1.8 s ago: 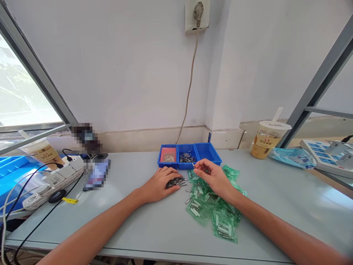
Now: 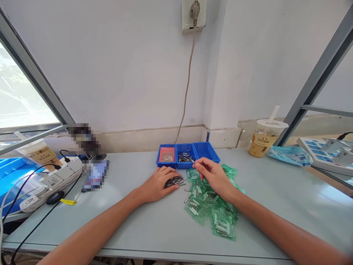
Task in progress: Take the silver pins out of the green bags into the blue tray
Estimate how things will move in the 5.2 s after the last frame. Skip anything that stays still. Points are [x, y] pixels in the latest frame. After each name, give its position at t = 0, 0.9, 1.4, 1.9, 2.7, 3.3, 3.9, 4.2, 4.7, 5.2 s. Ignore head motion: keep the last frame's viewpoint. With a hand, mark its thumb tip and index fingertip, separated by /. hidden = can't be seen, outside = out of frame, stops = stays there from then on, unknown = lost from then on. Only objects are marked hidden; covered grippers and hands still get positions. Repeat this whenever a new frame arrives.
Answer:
silver pin: hidden hidden hidden [183, 182] [192, 173] [190, 169] stops
left hand: [179, 187]/[183, 177] [179, 186]/[183, 177] [179, 185]/[180, 178] [180, 184]/[178, 182] [178, 183]/[176, 181] [180, 186]/[187, 178] [180, 185]/[179, 182] stops
right hand: [195, 163]/[195, 168] [198, 155]/[193, 155] [187, 183]/[188, 182] [188, 182]/[190, 184] [193, 172]/[194, 173] [196, 170]/[193, 172] stops

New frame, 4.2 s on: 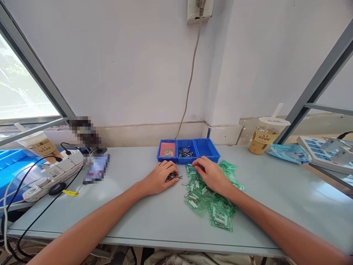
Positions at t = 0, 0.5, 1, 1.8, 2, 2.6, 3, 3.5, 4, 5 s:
silver pin: [190, 164] [190, 164] [190, 163] [191, 162] [191, 161] [191, 157] [193, 156] [192, 157] [193, 158] [192, 156]

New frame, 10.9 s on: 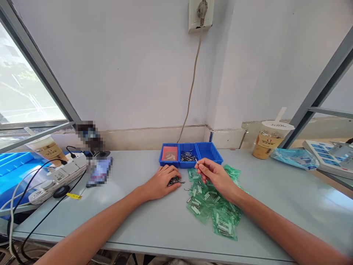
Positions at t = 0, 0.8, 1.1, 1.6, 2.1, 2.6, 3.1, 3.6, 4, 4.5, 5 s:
silver pin: [197, 161] [196, 162] [198, 159] [196, 164] [195, 164] [192, 168] [193, 163] hidden hidden hidden hidden
silver pin: [186, 190] [186, 190] [186, 190] [186, 190] [186, 190] [186, 190] [186, 190] [187, 190] [191, 176] [196, 165] [196, 165]
right hand: [198, 163]/[198, 168] [197, 165]/[198, 169] [199, 162]/[198, 167] [197, 165]/[198, 167] [196, 167]/[197, 168] [195, 170]/[195, 173] [196, 167]/[198, 174] [186, 191]/[188, 188] [192, 172]/[192, 177] [196, 163]/[196, 166] [196, 163]/[196, 166]

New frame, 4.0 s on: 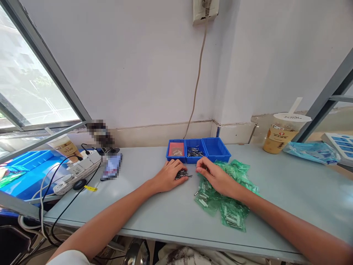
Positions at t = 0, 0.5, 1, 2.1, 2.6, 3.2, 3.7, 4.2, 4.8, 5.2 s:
silver pin: [198, 170] [203, 159] stops
left hand: [189, 178]/[188, 172] [188, 177]/[188, 172] [188, 176]/[186, 173] [185, 170]/[182, 172] [184, 168]/[183, 168] [182, 163]/[184, 162] [182, 163]/[184, 162] [181, 163]/[182, 166] stops
right hand: [199, 166]/[199, 171] [203, 158]/[203, 161] stops

